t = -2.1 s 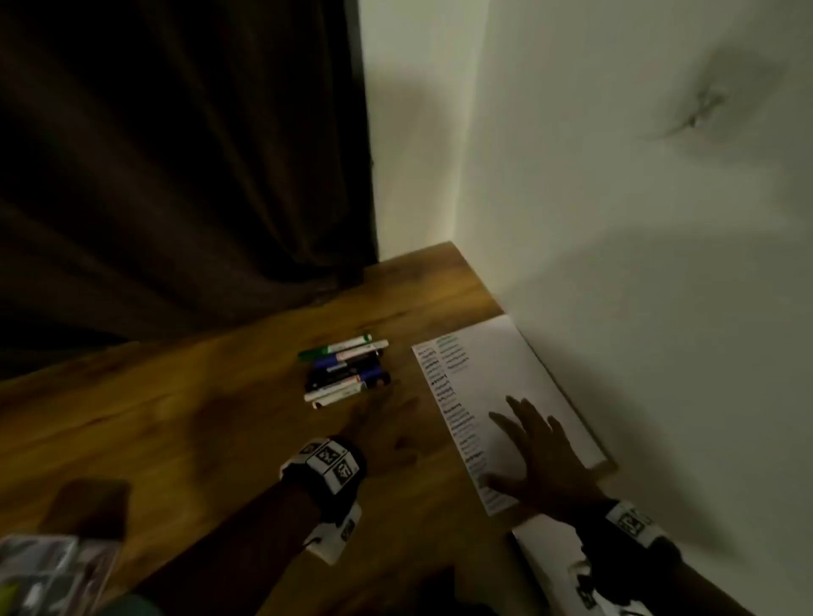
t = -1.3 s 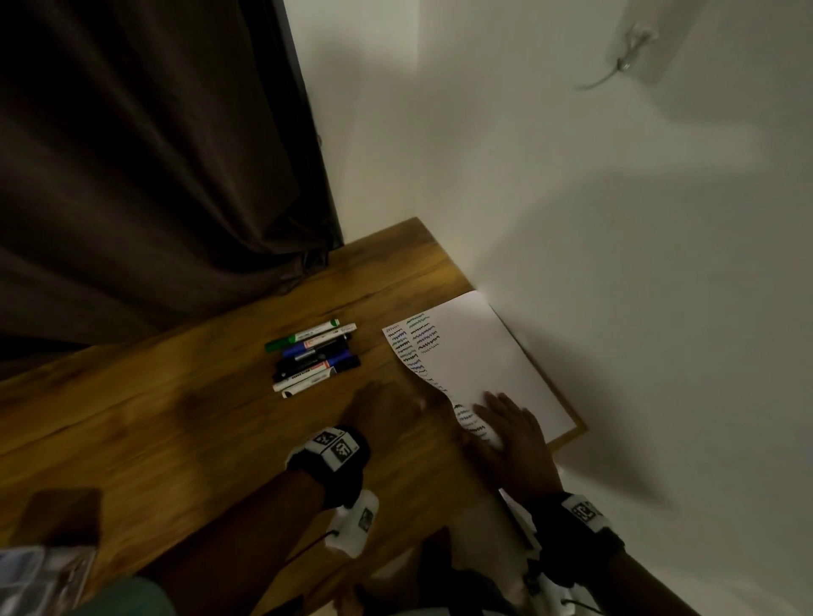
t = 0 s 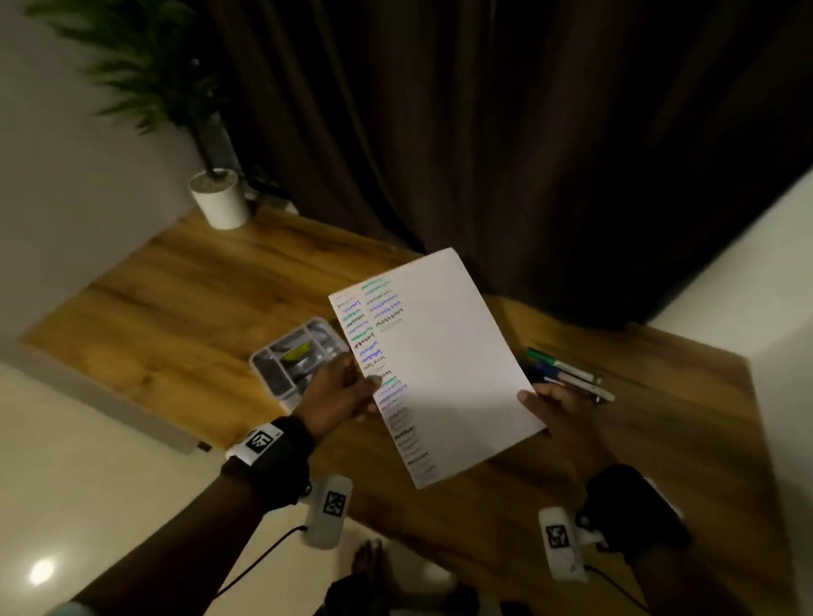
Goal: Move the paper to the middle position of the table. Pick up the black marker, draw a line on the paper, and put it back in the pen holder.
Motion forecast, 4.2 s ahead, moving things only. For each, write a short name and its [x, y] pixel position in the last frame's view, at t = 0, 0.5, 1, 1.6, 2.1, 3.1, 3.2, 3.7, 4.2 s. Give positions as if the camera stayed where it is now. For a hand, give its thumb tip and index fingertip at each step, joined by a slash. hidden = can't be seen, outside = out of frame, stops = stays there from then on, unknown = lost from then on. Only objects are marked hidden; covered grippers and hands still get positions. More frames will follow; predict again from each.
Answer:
white paper sheet with scribbles: [434, 366] [437, 424] [438, 422] [438, 483] [443, 539] [454, 529] stops
white marker with black cap: [548, 406] [548, 406] [548, 406] [548, 406] [548, 406] [527, 392] [525, 379] [545, 378] [537, 371]
left hand: [380, 378]/[378, 370] [384, 431]/[391, 402] [392, 454]/[401, 397] [394, 452]/[404, 400] [405, 510]/[406, 456] [407, 513]/[413, 458] [413, 513]/[416, 459] [432, 410]/[431, 389] [503, 369]/[506, 379]
right hand: [520, 398]/[520, 401] [513, 440]/[519, 444] [470, 478]/[482, 413] [468, 495]/[485, 439] [495, 499]/[511, 465] [528, 411]/[539, 405] [520, 392]/[524, 390] [538, 370]/[532, 379] [533, 363]/[523, 361]

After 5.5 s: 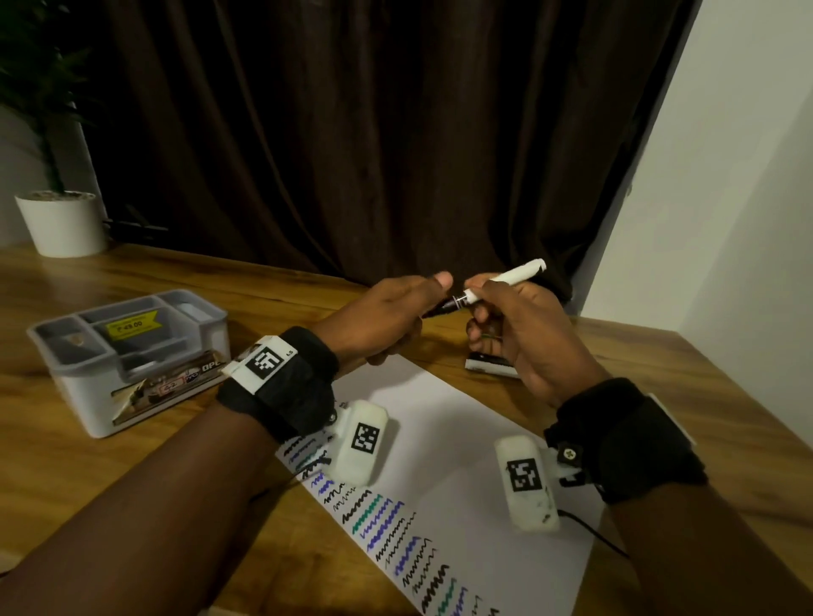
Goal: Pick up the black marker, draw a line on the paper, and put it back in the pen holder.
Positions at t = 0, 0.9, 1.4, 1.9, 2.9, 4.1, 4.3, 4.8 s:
white marker with black cap: [492, 285] [483, 337] [447, 362] [439, 384] [439, 385] [450, 373] [452, 372] [468, 345]
left hand: [444, 274]/[447, 309] [415, 306]/[408, 344] [420, 311]/[409, 349] [424, 317]/[407, 348] [423, 318]/[408, 348] stops
right hand: [474, 282]/[464, 290] [472, 338]/[458, 350] [429, 381]/[422, 383] [426, 400]/[419, 398] [423, 400]/[417, 399] [430, 392]/[431, 390] [431, 389]/[432, 386] [444, 357]/[441, 362]

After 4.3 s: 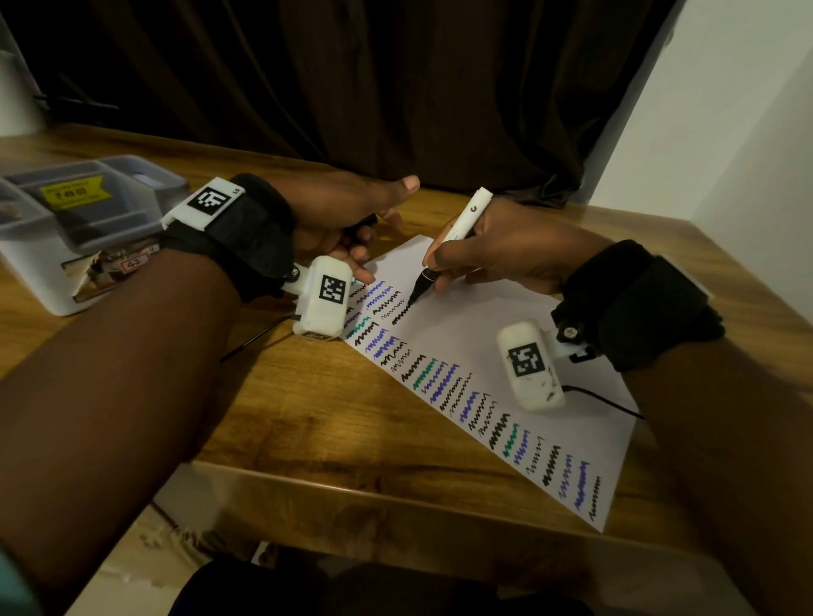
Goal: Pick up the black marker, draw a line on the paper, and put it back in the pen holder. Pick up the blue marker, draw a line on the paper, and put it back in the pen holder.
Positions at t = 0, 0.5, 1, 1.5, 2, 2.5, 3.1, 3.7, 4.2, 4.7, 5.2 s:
white marker with black cap: [451, 245] [470, 213] [523, 163] [499, 169] [475, 174] [470, 181] [443, 199] [393, 121] outside outside outside
left hand: [419, 185]/[401, 224] [414, 186]/[407, 221] [418, 205]/[429, 185] [422, 181]/[438, 177] [440, 163]/[447, 182] [435, 175]/[421, 200] [439, 185]/[435, 192] [337, 97]/[345, 95] outside outside outside
right hand: [427, 265]/[428, 264] [443, 229]/[439, 237] [504, 156]/[490, 162] [493, 161]/[480, 172] [458, 181]/[450, 170] [453, 185]/[447, 178] [455, 203]/[452, 203] [439, 241]/[443, 244] [439, 268]/[436, 275] [453, 277]/[436, 277] [437, 266]/[434, 274]

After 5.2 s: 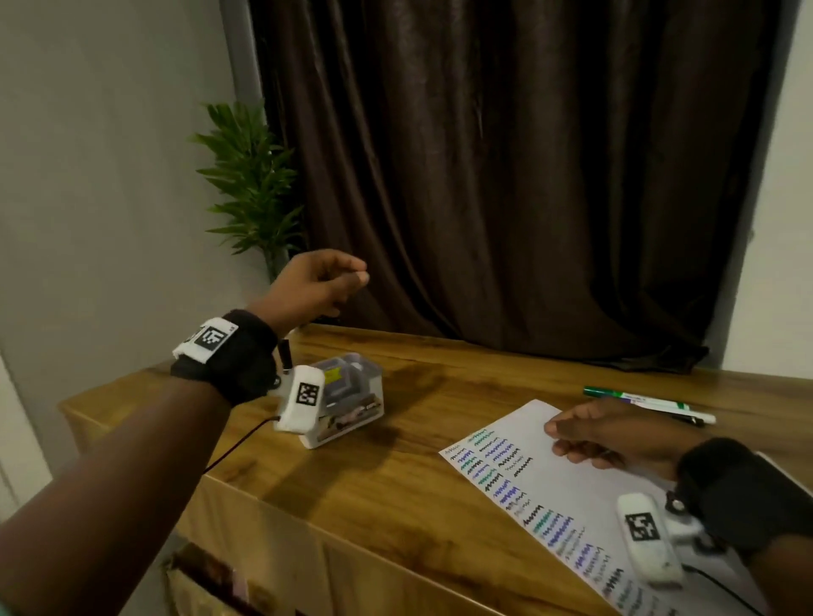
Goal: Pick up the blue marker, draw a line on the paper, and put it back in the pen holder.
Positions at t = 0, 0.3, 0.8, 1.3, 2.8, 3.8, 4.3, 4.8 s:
white marker with blue cap: hidden hidden [626, 419] [626, 423] [586, 356] [550, 430] stops
left hand: [363, 276]/[366, 271] [539, 347]/[545, 340] [537, 356]/[547, 361] [533, 349]/[541, 355] [556, 343]/[562, 386] [534, 364]/[528, 403] stops
right hand: [545, 429]/[546, 435] [549, 422]/[548, 431] [671, 369]/[660, 372] [641, 434]/[649, 416] [568, 362]/[564, 362] [540, 447]/[535, 448] stops

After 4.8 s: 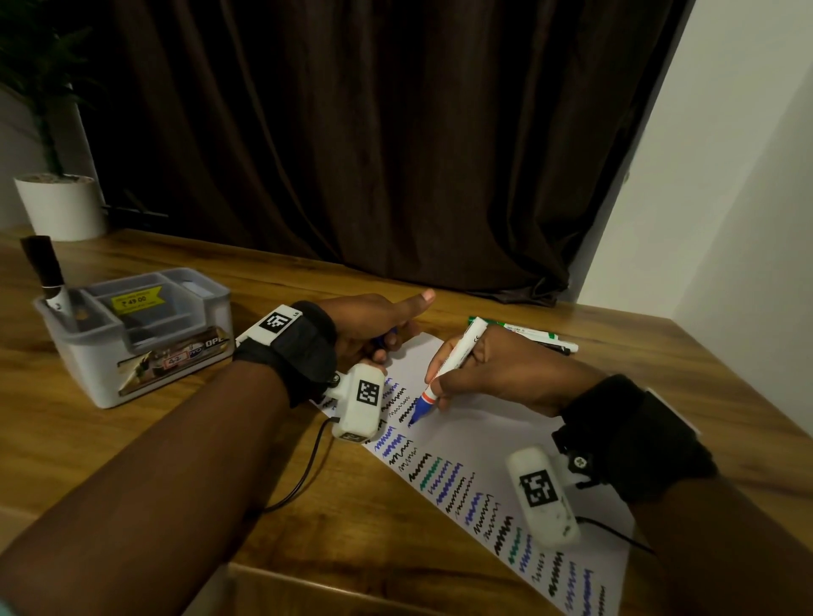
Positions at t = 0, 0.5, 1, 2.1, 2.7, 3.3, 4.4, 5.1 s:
white marker with blue cap: [448, 370] [450, 364] [454, 361] [459, 356] [515, 285] [493, 293] [479, 297] [464, 281]
left hand: [431, 292]/[419, 336] [431, 294]/[418, 335] [432, 294]/[418, 336] [427, 300]/[415, 333] [422, 313]/[432, 306] [438, 314]/[449, 299] [449, 281]/[441, 314] [440, 270]/[434, 302]
right hand: [435, 388]/[428, 386] [436, 382]/[429, 380] [438, 378]/[433, 377] [446, 372]/[441, 373] [502, 281]/[484, 286] [485, 284]/[472, 292] [459, 299]/[452, 289] [447, 332]/[453, 325]

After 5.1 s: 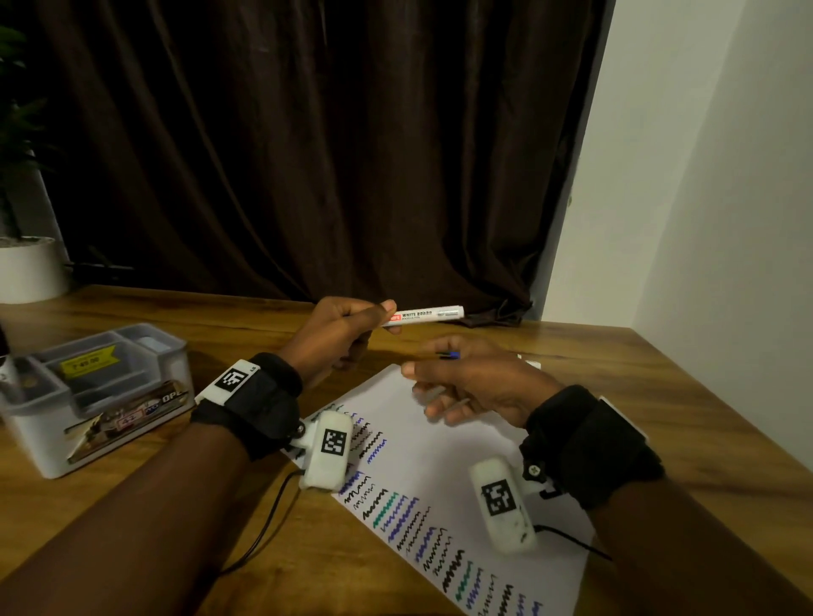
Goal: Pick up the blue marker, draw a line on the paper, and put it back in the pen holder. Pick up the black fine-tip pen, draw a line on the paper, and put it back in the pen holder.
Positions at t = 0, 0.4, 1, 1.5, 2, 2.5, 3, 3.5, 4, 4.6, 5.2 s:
white marker with blue cap: [413, 315] [382, 308] outside outside [7, 376] stops
black fine-tip pen: hidden hidden hidden hidden hidden hidden hidden [479, 371] [468, 370] [425, 323] [424, 331]
left hand: [392, 306]/[390, 336] [360, 304]/[365, 309] outside [27, 315]/[9, 322] [16, 228]/[1, 223] [377, 288]/[380, 281] [398, 326]/[403, 324] [394, 331]/[400, 330] [392, 328]/[396, 326] [409, 333]/[408, 354] [404, 341]/[428, 345]
right hand: [403, 366]/[413, 357] [398, 395]/[407, 410] [401, 403]/[414, 418] [401, 405]/[411, 418] [401, 404]/[412, 418] [397, 397]/[406, 412] [406, 388]/[412, 401] [485, 349]/[489, 357] [482, 383]/[484, 359] [413, 340]/[412, 329] [413, 345]/[408, 340]

